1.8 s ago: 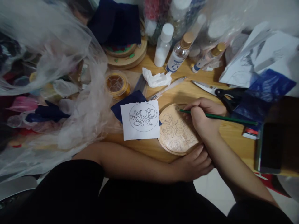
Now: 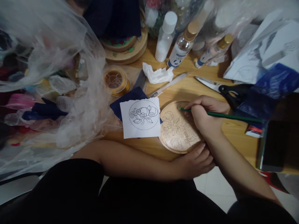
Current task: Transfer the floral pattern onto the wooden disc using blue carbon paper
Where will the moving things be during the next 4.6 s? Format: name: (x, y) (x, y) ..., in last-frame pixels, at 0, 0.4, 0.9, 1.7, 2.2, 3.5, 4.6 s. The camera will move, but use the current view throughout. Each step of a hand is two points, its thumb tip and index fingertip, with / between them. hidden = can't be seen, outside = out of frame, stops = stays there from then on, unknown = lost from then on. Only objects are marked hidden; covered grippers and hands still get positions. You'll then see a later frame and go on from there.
green pencil: (220, 115) (221, 115) (224, 113) outside (231, 121) (224, 123) (223, 123)
right hand: (193, 106)/(185, 108) (194, 105)/(186, 109) (196, 105)/(189, 112) (293, 78)/(266, 92) (206, 105)/(199, 107) (202, 113)/(193, 116) (202, 113)/(192, 116)

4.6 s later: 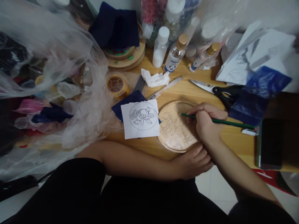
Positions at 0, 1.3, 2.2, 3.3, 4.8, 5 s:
green pencil: (217, 121) (213, 120) (209, 116) (213, 116) (211, 115) (214, 115)
right hand: (198, 112)/(188, 115) (192, 111)/(185, 113) (190, 109)/(180, 110) (193, 108)/(183, 109) stops

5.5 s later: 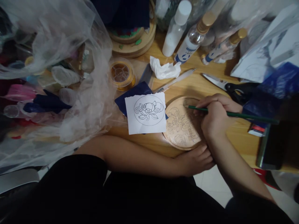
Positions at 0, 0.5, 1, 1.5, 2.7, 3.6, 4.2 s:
green pencil: (231, 114) (225, 113) stops
right hand: (209, 105)/(199, 107) (203, 105)/(194, 106) (203, 104)/(191, 105) (204, 104)/(194, 104) (202, 104)/(192, 106) stops

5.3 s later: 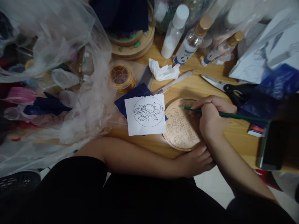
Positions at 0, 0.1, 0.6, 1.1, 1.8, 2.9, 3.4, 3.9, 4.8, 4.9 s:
green pencil: (224, 114) (223, 114) (230, 116) (224, 115) (228, 115) (228, 115) (226, 115) (226, 115) (230, 114) (231, 113)

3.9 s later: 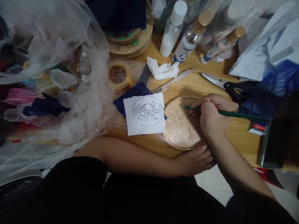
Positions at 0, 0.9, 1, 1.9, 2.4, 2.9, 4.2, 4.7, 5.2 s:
green pencil: (226, 113) (230, 113) (231, 112) (224, 113) (228, 112) (235, 113) (231, 113) stops
right hand: (203, 104)/(192, 107) (205, 105)/(194, 109) (205, 105)/(194, 109) (201, 104)/(191, 107) (204, 105)/(193, 108) (210, 103)/(199, 105) (207, 105)/(194, 105) (206, 105)/(195, 107) (207, 104)/(196, 107)

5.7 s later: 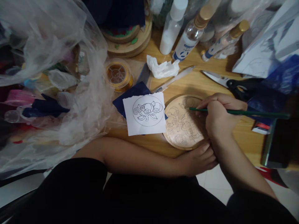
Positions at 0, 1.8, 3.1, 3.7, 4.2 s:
green pencil: (237, 112) (238, 113) (245, 115) (235, 115) (244, 116)
right hand: (209, 104)/(196, 107) (210, 105)/(200, 110) (214, 105)/(204, 111) (207, 106)/(195, 108) (212, 105)/(201, 109)

